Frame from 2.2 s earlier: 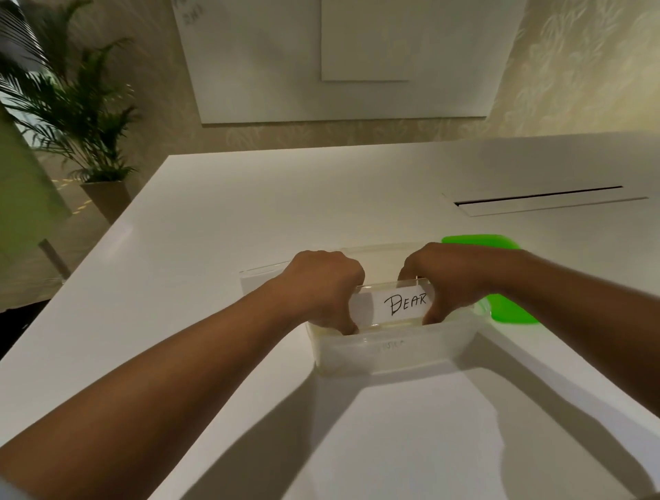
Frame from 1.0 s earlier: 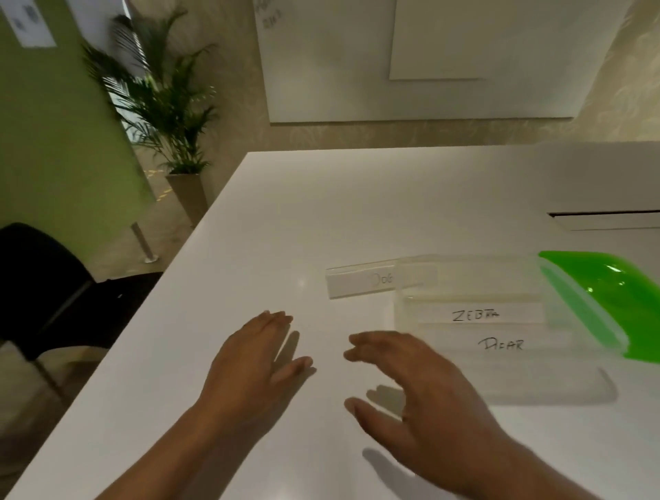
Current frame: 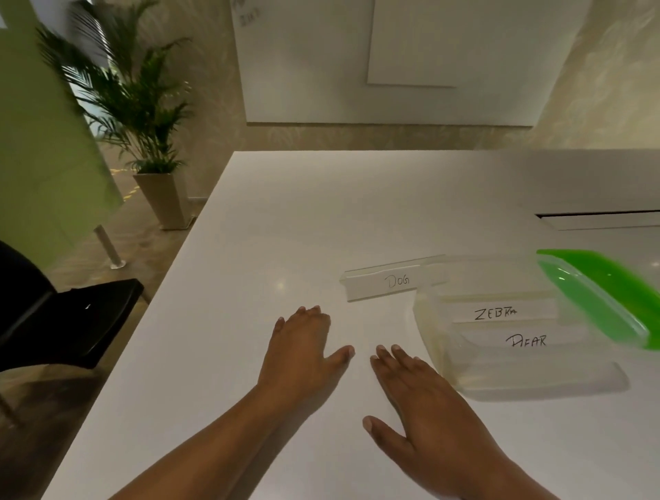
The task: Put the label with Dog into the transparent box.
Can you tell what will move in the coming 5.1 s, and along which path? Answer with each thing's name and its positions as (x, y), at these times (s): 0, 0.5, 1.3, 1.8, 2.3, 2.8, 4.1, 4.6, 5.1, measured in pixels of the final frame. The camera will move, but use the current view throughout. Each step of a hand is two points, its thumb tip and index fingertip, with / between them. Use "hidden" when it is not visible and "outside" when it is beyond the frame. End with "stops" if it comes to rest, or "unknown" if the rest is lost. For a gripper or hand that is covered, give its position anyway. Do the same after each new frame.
clear label reading DOG: (396, 279) (399, 278) (369, 278) (279, 342) (325, 414) (367, 431) (369, 416) (474, 431) (575, 374)
left hand: (352, 342)/(330, 313) (355, 284)/(339, 285) (313, 281)/(317, 284) (196, 361)/(203, 353) (221, 428)/(231, 414) (260, 445)/(265, 418) (254, 426)/(262, 398) (349, 424)/(324, 373) (501, 378)/(439, 301)
right hand: (368, 415)/(373, 345) (368, 414)/(368, 343) (364, 413)/(369, 377) (382, 401)/(379, 361) (439, 397)/(434, 381) (478, 422)/(465, 391) (490, 395)/(500, 370) outside/(494, 371) (650, 436)/(593, 333)

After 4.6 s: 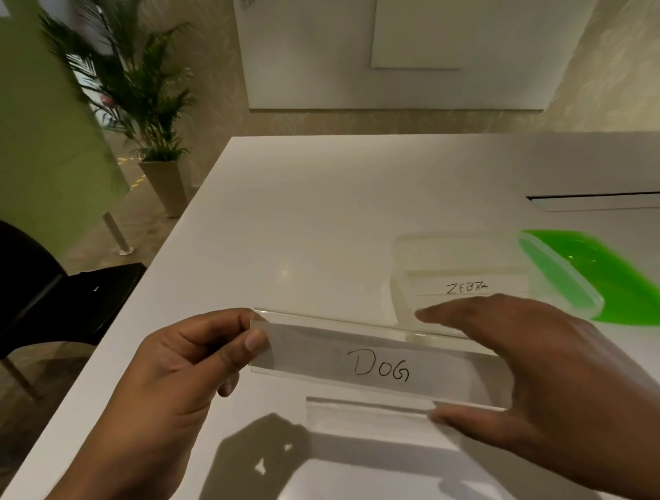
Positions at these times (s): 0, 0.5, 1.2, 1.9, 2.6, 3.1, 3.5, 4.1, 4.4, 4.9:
clear label reading DOG: (379, 363) (491, 327) (506, 256) (478, 263) (467, 273) (464, 283) stops
left hand: (265, 351)/(270, 324) (407, 319)/(371, 259) (465, 277)/(455, 235) (443, 274)/(429, 249) (434, 287)/(417, 258) (434, 286)/(420, 257) (449, 272)/(441, 248) (413, 367)/(388, 341) (384, 385)/(358, 333) (375, 382)/(354, 332)
right hand: (448, 444)/(420, 322) (557, 379)/(521, 292) (558, 279)/(527, 232) (511, 281)/(491, 245) (504, 291)/(487, 258) (496, 285)/(476, 254) (490, 270)/(478, 247) (531, 408)/(524, 403) (496, 425)/(487, 389) (489, 412)/(478, 364)

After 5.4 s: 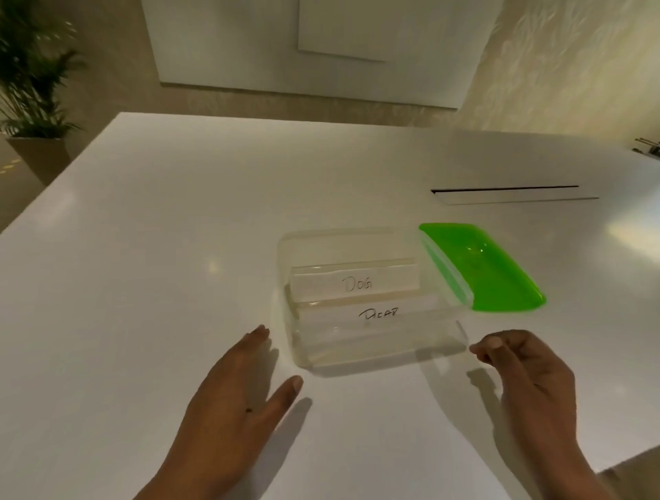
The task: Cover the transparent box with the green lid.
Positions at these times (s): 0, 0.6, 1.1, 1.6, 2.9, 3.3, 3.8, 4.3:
green plastic lid: (478, 265) (480, 262) (476, 234) hidden (388, 270) (380, 275) (376, 280) (354, 296)
left hand: (298, 384)/(268, 320) (321, 390)/(277, 329) (302, 380)/(269, 308) unknown
right hand: (489, 340)/(479, 350) (477, 305)/(471, 299) (505, 267)/(504, 258) unknown

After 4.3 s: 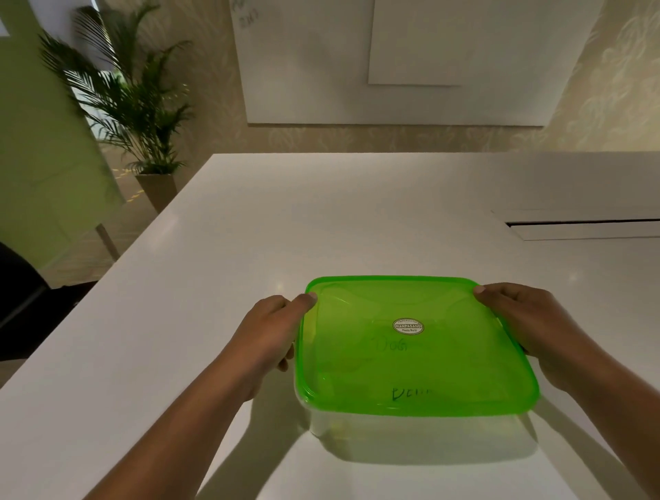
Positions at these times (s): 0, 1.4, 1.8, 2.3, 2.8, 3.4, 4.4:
left hand: (312, 292)/(301, 323) (315, 278)/(322, 304) (311, 286)/(314, 319) (313, 359)/(291, 414) (308, 359)/(299, 400) (305, 361)/(292, 406) (323, 265)/(326, 287)
right hand: (474, 286)/(466, 297) (462, 263)/(447, 291) (466, 284)/(467, 317) (503, 357)/(515, 399) (508, 365)/(512, 400) (515, 381)/(506, 399) (459, 277)/(448, 297)

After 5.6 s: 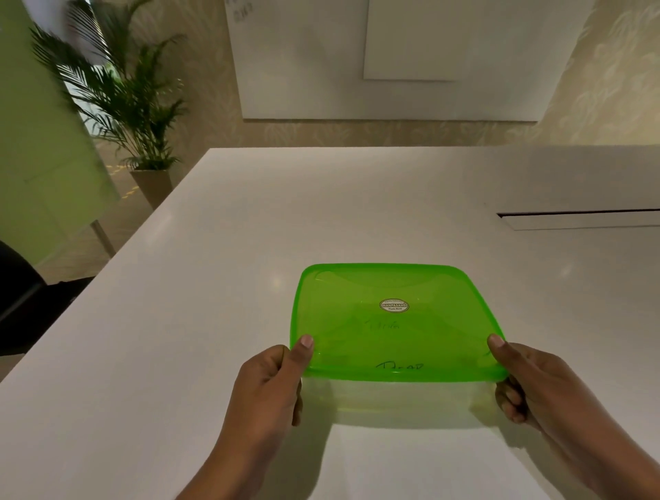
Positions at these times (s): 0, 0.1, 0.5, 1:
clear label reading BEAR: (396, 366) (392, 362) (363, 333) (363, 328)
green plastic lid: (395, 320) (390, 316) (359, 282) (358, 277)
transparent plastic box: (397, 358) (392, 353) (360, 316) (360, 312)
left hand: (308, 339)/(291, 383) (304, 333)/(286, 376) (280, 293)/(266, 333) (250, 291)/(262, 320)
right hand: (498, 351)/(487, 377) (488, 343)/(482, 373) (436, 292)/(450, 325) (461, 282)/(449, 307)

